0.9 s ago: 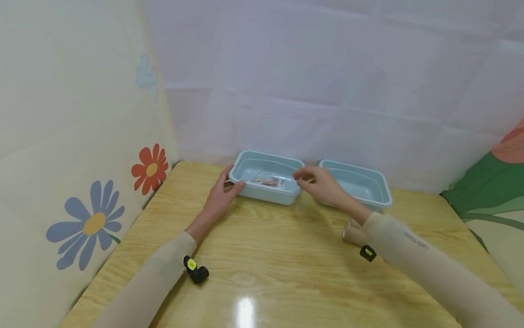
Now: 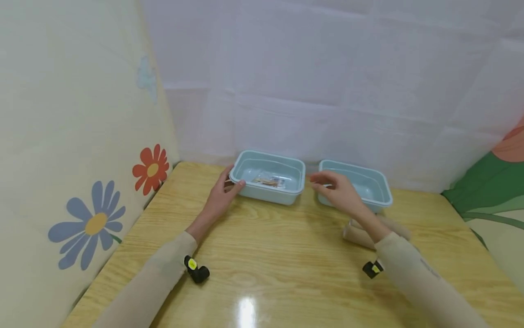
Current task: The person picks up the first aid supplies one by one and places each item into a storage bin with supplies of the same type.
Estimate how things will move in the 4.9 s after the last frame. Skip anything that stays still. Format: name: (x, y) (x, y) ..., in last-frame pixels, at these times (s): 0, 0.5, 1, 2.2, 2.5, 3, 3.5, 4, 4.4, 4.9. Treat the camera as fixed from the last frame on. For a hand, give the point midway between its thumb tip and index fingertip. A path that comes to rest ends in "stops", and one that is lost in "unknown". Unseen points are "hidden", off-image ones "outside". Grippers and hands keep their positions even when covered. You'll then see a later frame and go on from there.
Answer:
left hand: (222, 173) (223, 172) (222, 171) (220, 170) (217, 169) (213, 163) (219, 160) (251, 176) (276, 202) (315, 222)
right hand: (294, 182) (317, 185) (320, 189) (366, 185) (366, 192) stops

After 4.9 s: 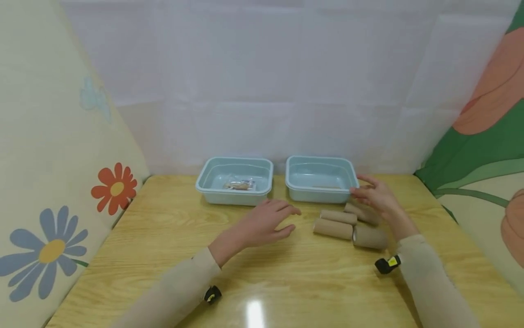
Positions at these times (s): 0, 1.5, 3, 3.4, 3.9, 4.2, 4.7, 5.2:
long tan bandage roll: (333, 229) (334, 228) (331, 219) (333, 209) (329, 189) (325, 180) (318, 181) (309, 180)
left hand: (280, 219) (314, 225) (312, 216) (314, 203) (309, 187) (305, 178) stops

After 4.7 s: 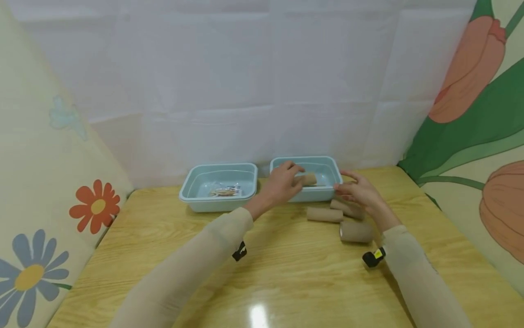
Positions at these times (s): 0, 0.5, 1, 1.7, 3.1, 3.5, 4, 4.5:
slim tan bandage roll: (324, 215) (324, 215) (324, 215) (324, 215) (327, 214) (326, 214) (322, 207) (321, 188)
left hand: (286, 176) (285, 179) (298, 196) (301, 208) (307, 210) (306, 211) (301, 203) (298, 187)

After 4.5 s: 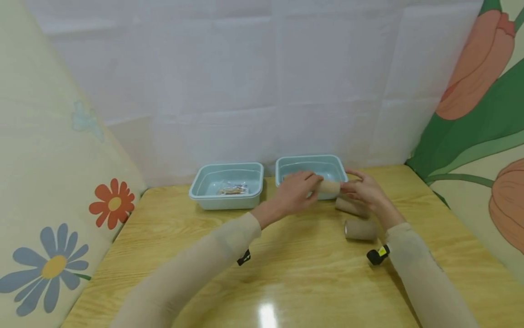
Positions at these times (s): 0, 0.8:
slim tan bandage roll: (324, 186) (309, 170)
left hand: (302, 185) (292, 171)

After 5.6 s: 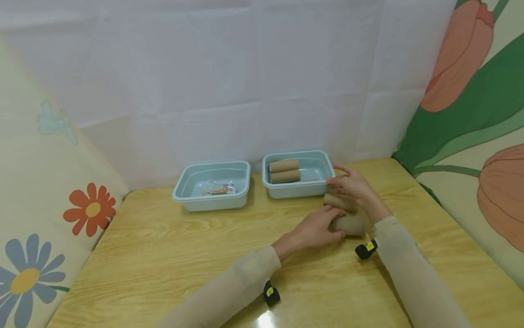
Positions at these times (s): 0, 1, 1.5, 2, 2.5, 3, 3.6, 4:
thick tan bandage roll: (349, 225) (341, 221) (323, 213) (318, 208) (314, 195) (310, 180) (310, 168) (313, 166)
left hand: (327, 222) (319, 217) (303, 210) (297, 204) (293, 194) (288, 179) (287, 168) (291, 164)

